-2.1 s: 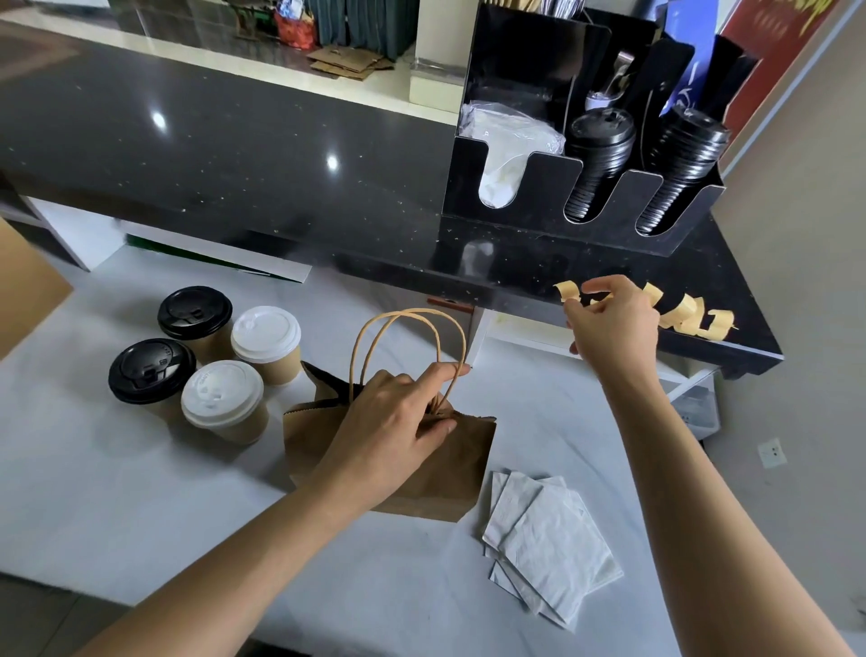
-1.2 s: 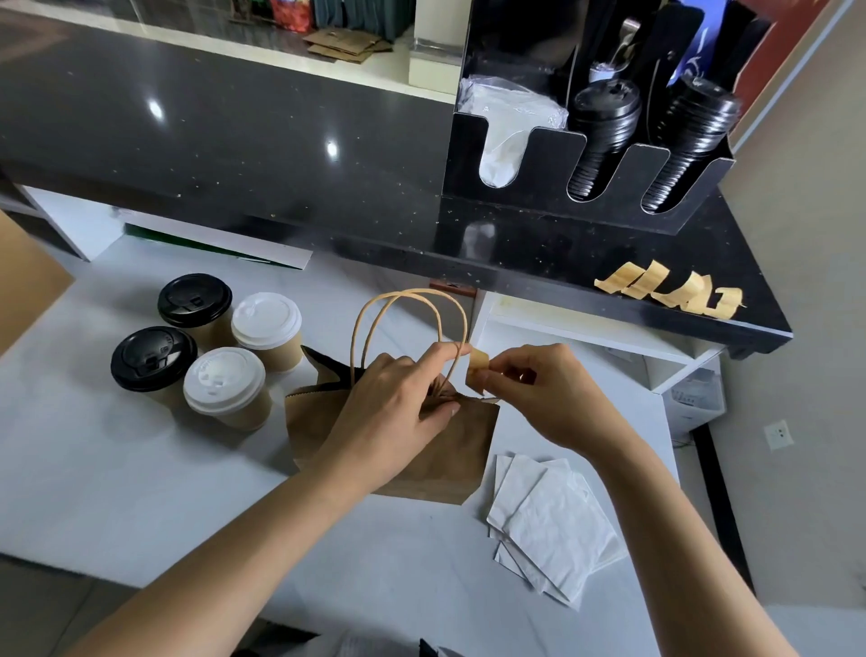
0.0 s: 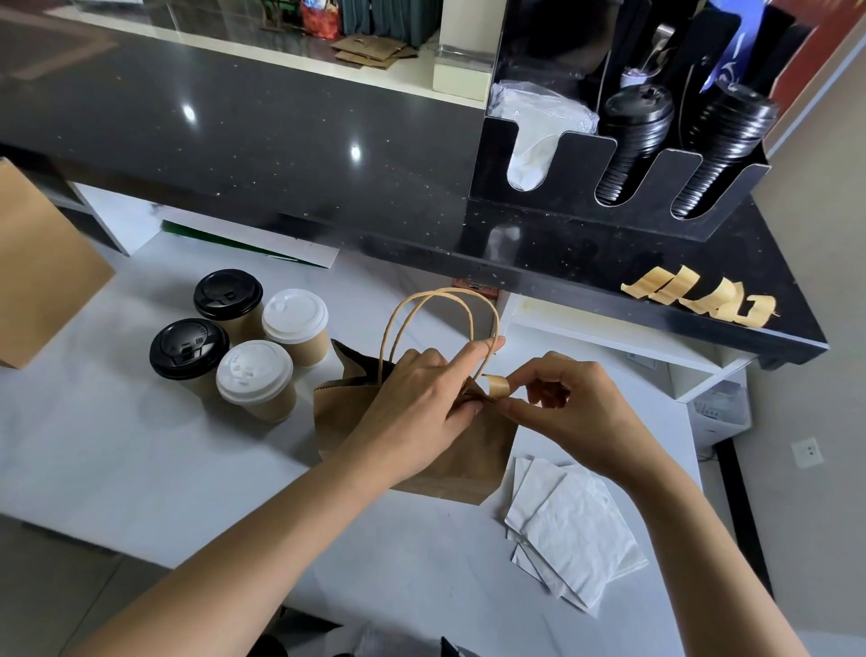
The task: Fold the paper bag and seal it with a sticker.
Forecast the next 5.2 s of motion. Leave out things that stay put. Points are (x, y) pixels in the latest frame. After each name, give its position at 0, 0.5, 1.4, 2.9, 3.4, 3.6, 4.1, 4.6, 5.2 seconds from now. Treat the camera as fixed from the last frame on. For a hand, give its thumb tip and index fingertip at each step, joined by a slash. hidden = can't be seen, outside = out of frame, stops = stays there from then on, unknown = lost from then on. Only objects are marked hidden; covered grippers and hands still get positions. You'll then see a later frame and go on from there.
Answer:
tan sticker with printed text: (497, 386) (501, 385) (486, 413) stops
tan sticker with smiley: (647, 282) (647, 282) (647, 282) (647, 282) (647, 282) (647, 282) (647, 282) (649, 280) (643, 265)
right hand: (500, 401)/(506, 397) (516, 374)/(507, 378) (492, 410)/(493, 403) (488, 430)/(497, 407) (492, 415)/(496, 398) (500, 409)/(497, 403) (596, 331)/(595, 332) (645, 299)/(650, 293) (640, 271)/(639, 284)

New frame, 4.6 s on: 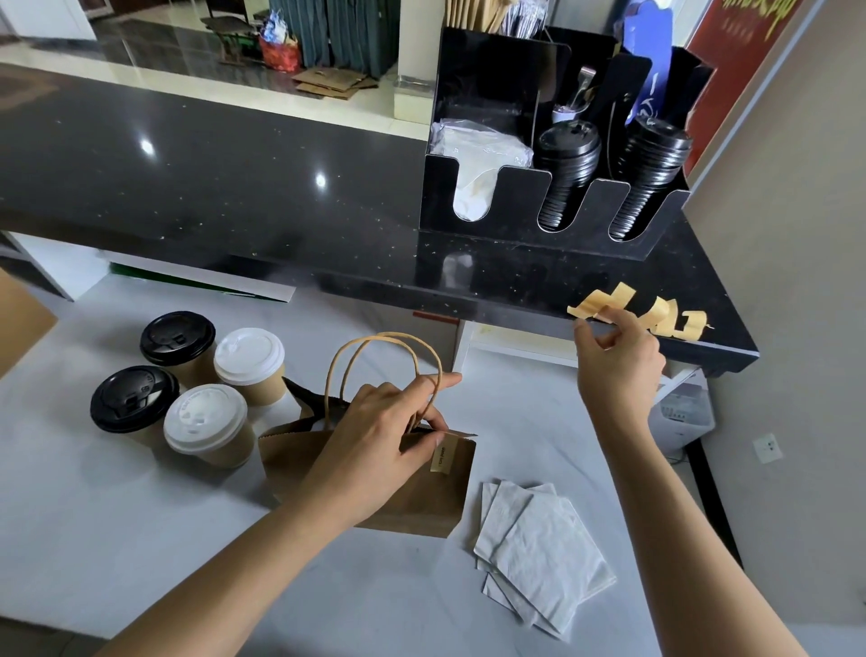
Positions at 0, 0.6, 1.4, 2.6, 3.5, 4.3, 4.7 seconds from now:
brown paper bag with handles: (372, 474) (374, 474) (366, 485) (362, 477) (340, 473) (340, 460) (348, 462)
tan sticker with smiley: (590, 303) (581, 291) (486, 360) (460, 393) (271, 412) (286, 408) (288, 426)
left hand: (442, 428)/(457, 371) (443, 427)/(458, 369) (415, 431)/(427, 376) (291, 430)/(307, 409) (295, 430)/(293, 418) (294, 427)/(308, 408) (294, 425)/(311, 413)
right hand: (589, 321)/(593, 315) (580, 296)/(580, 308) (482, 364)/(484, 372) (466, 397)/(467, 403) (303, 432)/(298, 414) (299, 419)/(294, 411) (309, 436)/(301, 421)

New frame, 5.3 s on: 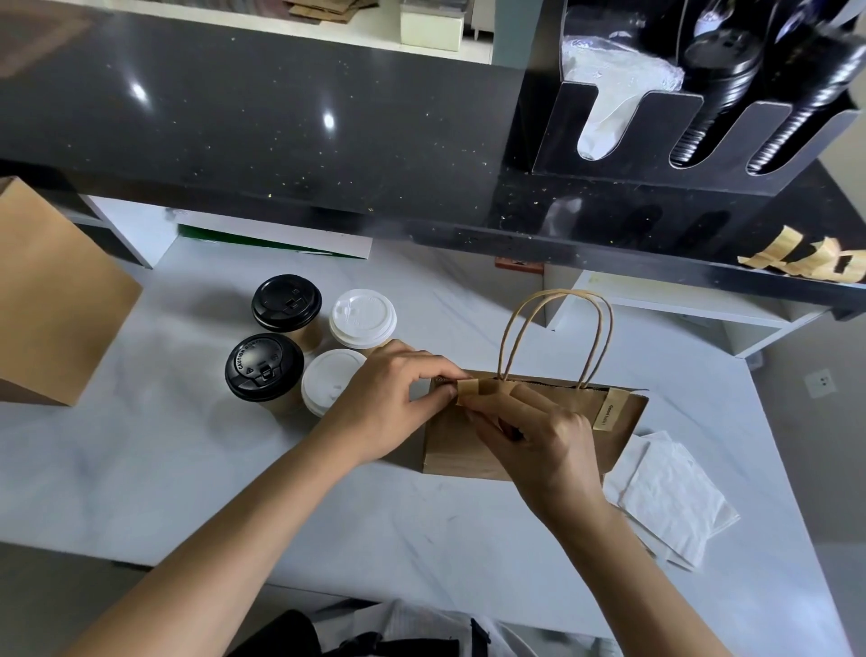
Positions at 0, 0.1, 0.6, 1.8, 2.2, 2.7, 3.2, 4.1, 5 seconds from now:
brown paper bag with handles: (525, 424) (525, 424) (529, 426) (531, 428) (531, 429) (541, 434) (553, 430) (566, 472) (549, 479)
tan sticker with printed text: (610, 409) (610, 409) (610, 409) (609, 409) (609, 403) (610, 421) (627, 428) (641, 461) (628, 428)
tan sticker with smiley: (468, 389) (468, 387) (469, 387) (469, 398) (465, 394) (467, 398) (477, 413) (482, 460) (484, 477)
left hand: (452, 387)/(467, 379) (452, 386)/(469, 378) (462, 377)/(467, 380) (471, 384)/(471, 386) (474, 412)/(477, 378) (486, 413)/(479, 368) (498, 425)/(466, 364) (533, 458)/(467, 407) (501, 412)/(518, 411)
right hand: (478, 413)/(470, 404) (478, 411)/(471, 402) (475, 414)/(468, 400) (623, 398)/(648, 369) (605, 414)/(619, 385) (621, 421)/(655, 377) (626, 430)/(644, 381) (630, 460)/(650, 423) (583, 451)/(591, 472)

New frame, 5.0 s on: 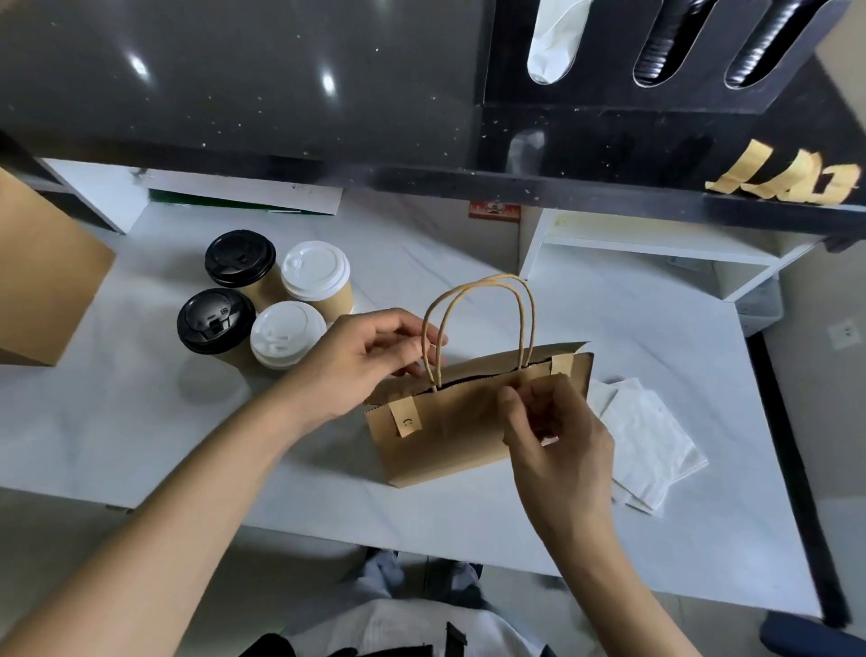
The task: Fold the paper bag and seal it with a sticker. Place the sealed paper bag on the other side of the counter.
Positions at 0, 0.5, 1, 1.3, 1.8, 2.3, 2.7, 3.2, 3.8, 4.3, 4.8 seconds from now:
brown paper bag with handles: (471, 417) (466, 417) (459, 414) (464, 413) (470, 417) (471, 416) (476, 418) (481, 420) (481, 417) (459, 362) (234, 344)
tan sticker with printed text: (562, 366) (554, 360) (549, 362) (553, 364) (558, 369) (556, 364) (556, 369) (556, 365) (556, 374) (540, 281) (304, 209)
tan sticker with smiley: (405, 416) (408, 426) (406, 425) (408, 428) (411, 431) (406, 423) (408, 426) (402, 414) (402, 417) (355, 335) (55, 299)
left hand: (427, 353)/(444, 351) (467, 380)/(469, 374) (461, 372)/(456, 374) (463, 372)/(458, 374) (460, 368)/(457, 372) (418, 441)/(429, 395) (429, 455)/(424, 389) (417, 419)/(424, 396) (440, 457)/(380, 371) (395, 428)/(322, 332) (140, 465)/outside
right hand: (506, 388)/(513, 408) (484, 376)/(506, 414) (485, 400)/(479, 391) (491, 399)/(489, 390) (505, 403)/(494, 394) (499, 404)/(489, 372) (537, 390)/(599, 326) (563, 370)/(566, 338) (536, 408)/(541, 371) (531, 356)/(537, 327) (341, 344)/(353, 281)

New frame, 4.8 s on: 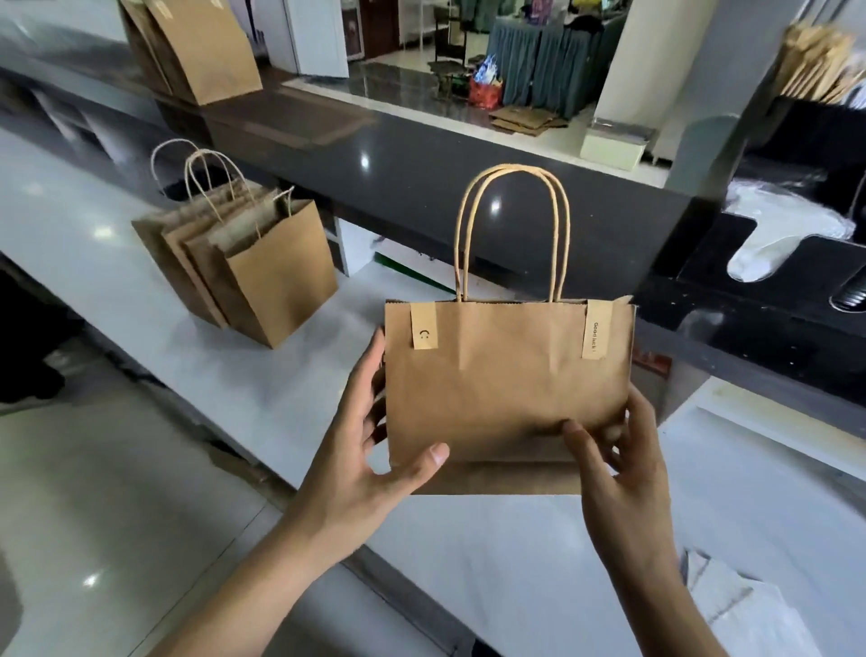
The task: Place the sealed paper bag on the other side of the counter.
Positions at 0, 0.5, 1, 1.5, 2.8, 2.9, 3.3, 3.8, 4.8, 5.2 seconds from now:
brown paper bag with handles: (506, 393) (188, 363) outside outside (42, 51) (58, 46) (118, 41) (178, 56) (221, 62) (224, 58)
tan sticker with printed text: (597, 329) (246, 272) (2, 230) outside outside outside outside (199, 6) (240, 11) (241, 8)
tan sticker with smiley: (424, 326) (9, 293) outside outside outside outside outside (135, 17) (193, 20) (197, 18)
left hand: (439, 445)/(372, 332) (101, 417)/outside outside outside outside (13, 55)/outside (80, 58)/(46, 12) (147, 74)/(127, 35) (206, 77)/(184, 34) (210, 77)/(192, 34)
right hand: (558, 422)/(590, 382) (255, 375)/(297, 310) (45, 327)/(80, 258) outside (86, 38)/(103, 20) (101, 33)/(113, 20) (160, 23)/(173, 17) (213, 43)/(232, 39) (250, 49)/(266, 44) (249, 48)/(265, 47)

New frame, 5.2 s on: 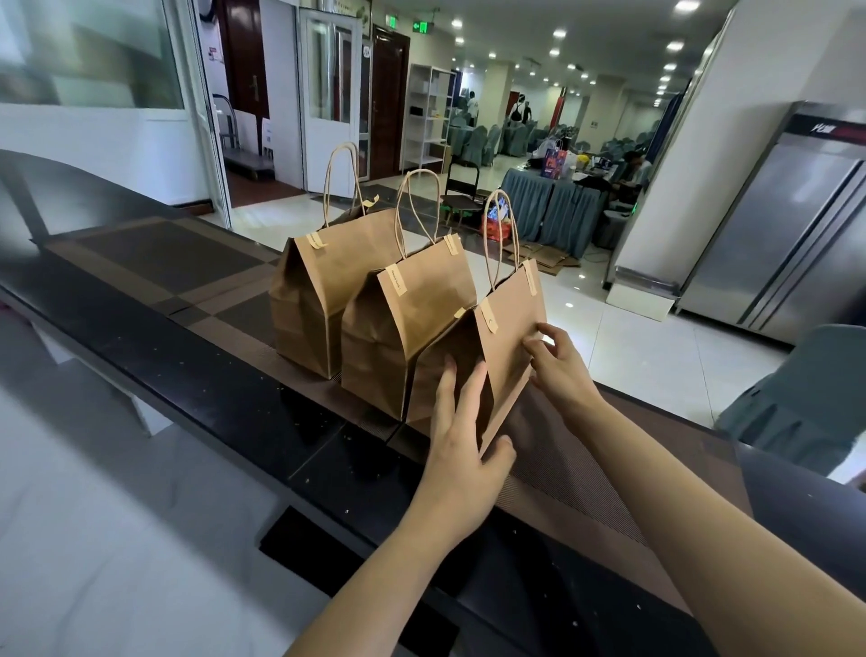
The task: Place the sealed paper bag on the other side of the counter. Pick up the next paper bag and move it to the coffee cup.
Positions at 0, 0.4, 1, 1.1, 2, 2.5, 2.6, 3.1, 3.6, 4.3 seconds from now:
left hand: (505, 436)/(486, 356) (501, 434)/(484, 356) (569, 485)/(556, 392) (604, 509)/(595, 409) outside outside outside outside outside outside
right hand: (527, 338)/(535, 325) (531, 340)/(541, 322) (613, 362)/(621, 337) (644, 371)/(650, 343) outside unknown

